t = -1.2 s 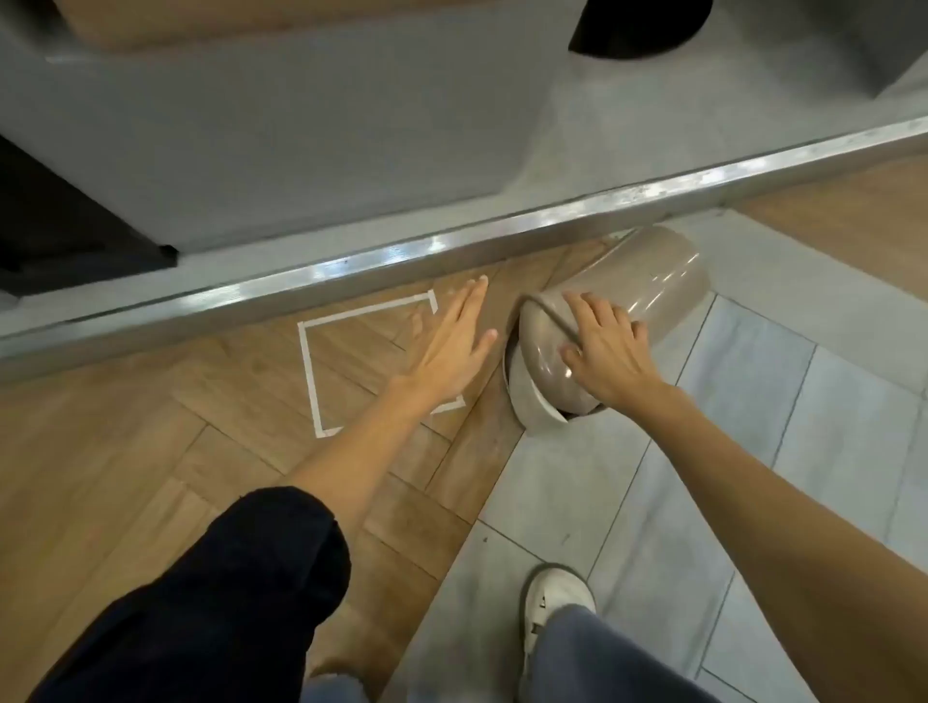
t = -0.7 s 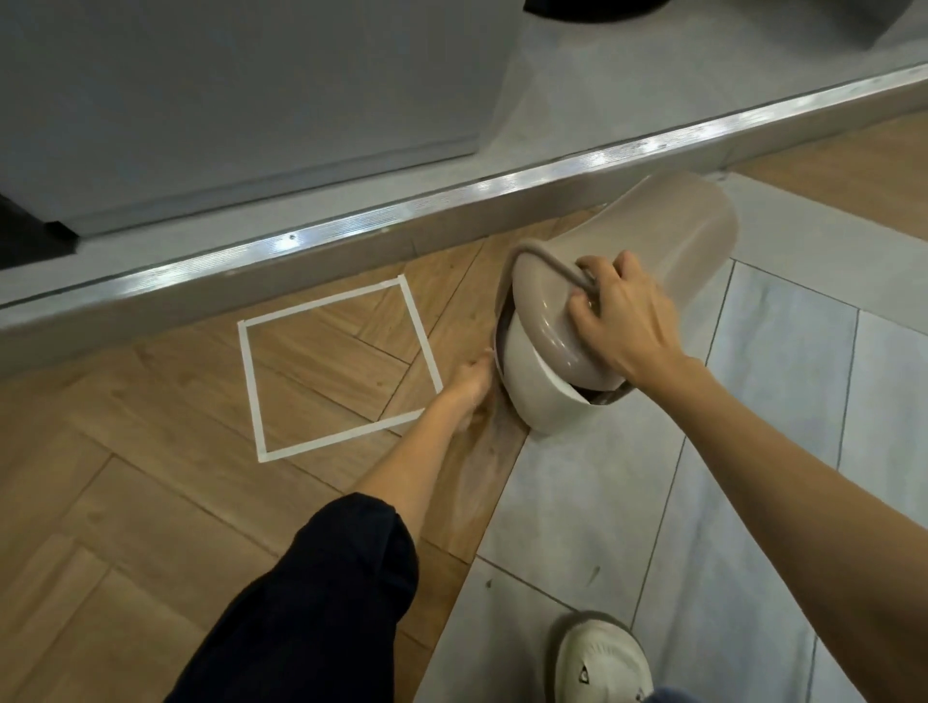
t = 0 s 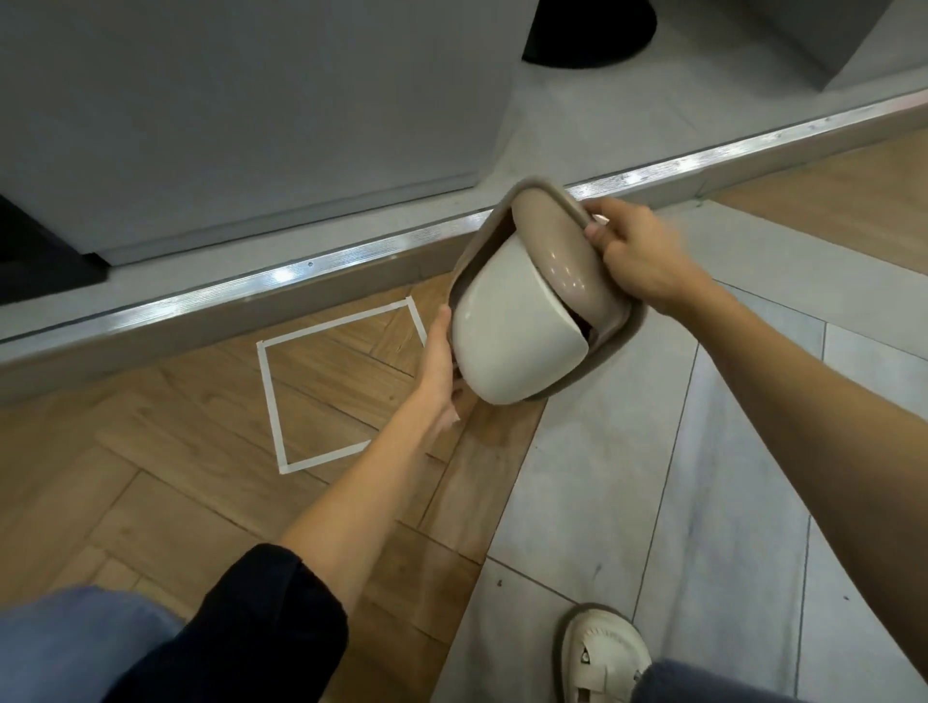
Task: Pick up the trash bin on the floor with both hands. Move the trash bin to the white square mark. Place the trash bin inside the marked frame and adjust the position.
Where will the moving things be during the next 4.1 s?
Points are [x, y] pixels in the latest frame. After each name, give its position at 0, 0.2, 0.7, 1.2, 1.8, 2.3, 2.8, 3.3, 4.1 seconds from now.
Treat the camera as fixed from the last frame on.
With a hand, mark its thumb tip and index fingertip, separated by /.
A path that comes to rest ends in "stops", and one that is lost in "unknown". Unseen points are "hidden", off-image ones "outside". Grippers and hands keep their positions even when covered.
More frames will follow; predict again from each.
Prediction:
beige trash bin with white swing lid: [545, 294] [528, 268] [529, 323] [407, 409] [394, 425] [357, 465] [323, 385] [292, 337] [280, 321]
left hand: [450, 308]/[482, 332] [418, 270]/[441, 295] [429, 244]/[421, 273] [290, 349]/[283, 372] [276, 361]/[292, 349] [233, 452]/[244, 404] [200, 329]/[246, 318] [166, 266]/[229, 276] [143, 239]/[212, 254]
right hand: [590, 226]/[572, 210] [608, 204]/[588, 193] [629, 297]/[597, 281] [521, 370]/[486, 368] [476, 306]/[449, 342] [433, 365]/[434, 338] [380, 269]/[382, 273] [335, 213]/[326, 242] [323, 190]/[315, 226]

